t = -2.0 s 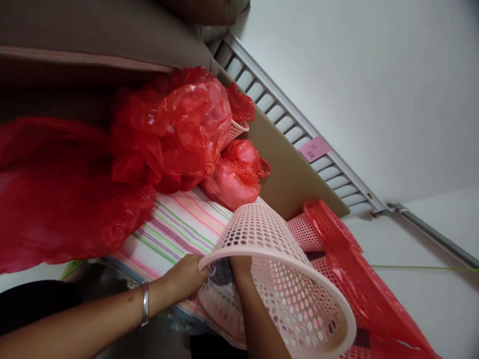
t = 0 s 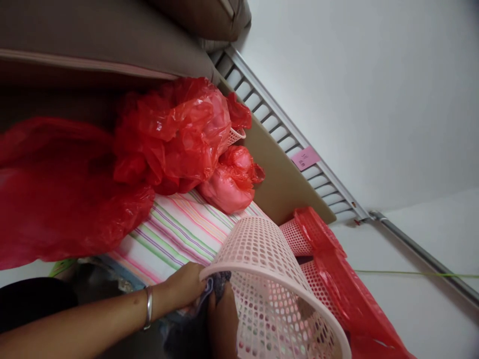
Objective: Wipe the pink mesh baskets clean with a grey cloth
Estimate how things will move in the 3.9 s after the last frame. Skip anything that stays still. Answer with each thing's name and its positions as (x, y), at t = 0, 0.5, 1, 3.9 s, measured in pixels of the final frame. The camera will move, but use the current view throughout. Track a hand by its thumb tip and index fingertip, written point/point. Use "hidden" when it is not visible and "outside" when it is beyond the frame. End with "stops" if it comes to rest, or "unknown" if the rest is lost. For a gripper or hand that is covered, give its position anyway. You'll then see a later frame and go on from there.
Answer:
pink mesh basket: (269, 293) (260, 278) (263, 282) (264, 284)
grey cloth with purple trim: (204, 304) (205, 294) (207, 285) (215, 272)
left hand: (204, 279)/(208, 288) (199, 267)/(200, 272) (197, 270)/(203, 276) (202, 273)/(205, 279)

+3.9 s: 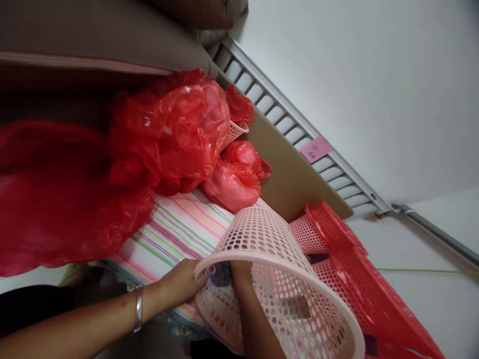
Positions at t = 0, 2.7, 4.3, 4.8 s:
pink mesh basket: (273, 287) (276, 297) outside outside
grey cloth with purple trim: (222, 273) (225, 279) hidden outside
left hand: (206, 276)/(210, 282) (203, 276)/(212, 280) outside/(366, 308) outside
right hand: (227, 247)/(232, 243) (232, 256)/(238, 254) unknown

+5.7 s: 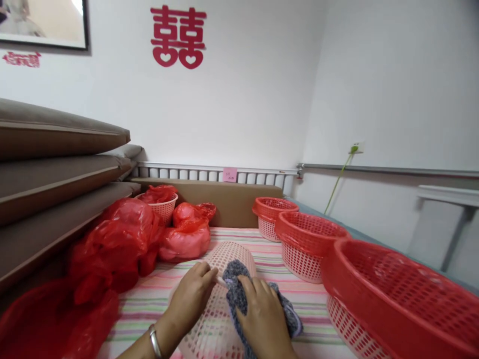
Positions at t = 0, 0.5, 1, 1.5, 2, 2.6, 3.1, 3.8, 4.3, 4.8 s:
pink mesh basket: (217, 304) (210, 335) (200, 319) (197, 327) (191, 328) (183, 322) (197, 322) (192, 319) (197, 331) (196, 334)
grey cloth with purple trim: (253, 299) (254, 285) (231, 269) (256, 306) (217, 264) (234, 288) (218, 259) (239, 289) (226, 271) (224, 267)
left hand: (214, 280)/(219, 277) (222, 284)/(222, 292) (190, 268)/(195, 268) (176, 283)/(180, 281) (184, 257)/(179, 266) (161, 258)/(158, 266) (193, 245)/(193, 242) (170, 256)/(165, 263) (201, 246)/(197, 246) (199, 246)/(191, 250)
right hand: (245, 303)/(237, 279) (245, 292)/(230, 267) (220, 262)/(216, 241) (244, 269)/(248, 252) (201, 256)/(201, 239) (227, 253)/(231, 241) (202, 246)/(203, 231) (232, 259)/(239, 249) (208, 249)/(209, 233) (211, 248)/(215, 232)

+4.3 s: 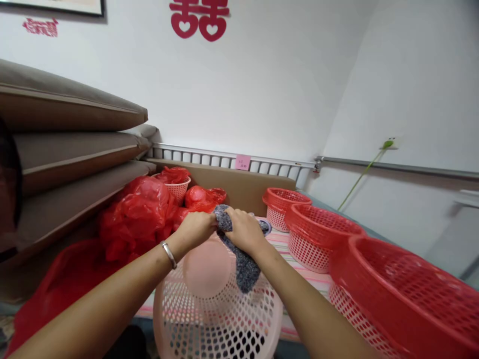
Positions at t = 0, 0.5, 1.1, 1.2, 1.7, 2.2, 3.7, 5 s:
pink mesh basket: (215, 294) (213, 297) (208, 291) (207, 290) (203, 279) (196, 283) (201, 282) (211, 283)
grey cloth with purple trim: (242, 249) (240, 246) (255, 294) (255, 291) (240, 249) (240, 279) (251, 294) (256, 289)
left hand: (219, 225)/(214, 225) (217, 225)/(209, 228) (200, 230)/(194, 233) (194, 230)/(187, 234) (207, 219)/(201, 219) (189, 222)/(183, 225) (200, 229)/(193, 232) (209, 230)/(203, 229)
right hand: (226, 228)/(227, 214) (228, 229)/(232, 215) (257, 256)/(266, 248) (256, 255)/(264, 247) (230, 228)/(236, 215) (241, 249)/(250, 238) (255, 262)/(263, 253) (256, 255)/(262, 246)

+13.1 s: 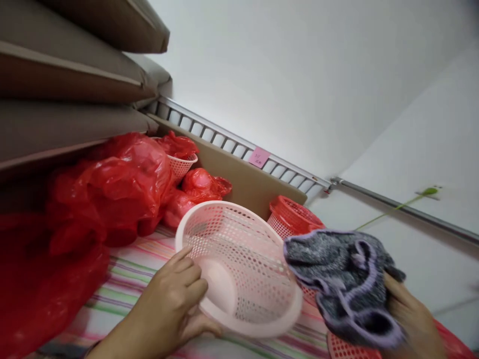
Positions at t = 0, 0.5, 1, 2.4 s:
pink mesh basket: (236, 269) (250, 301) outside outside
left hand: (224, 334)/(201, 308) (205, 261)/(195, 275) outside outside/(255, 343)

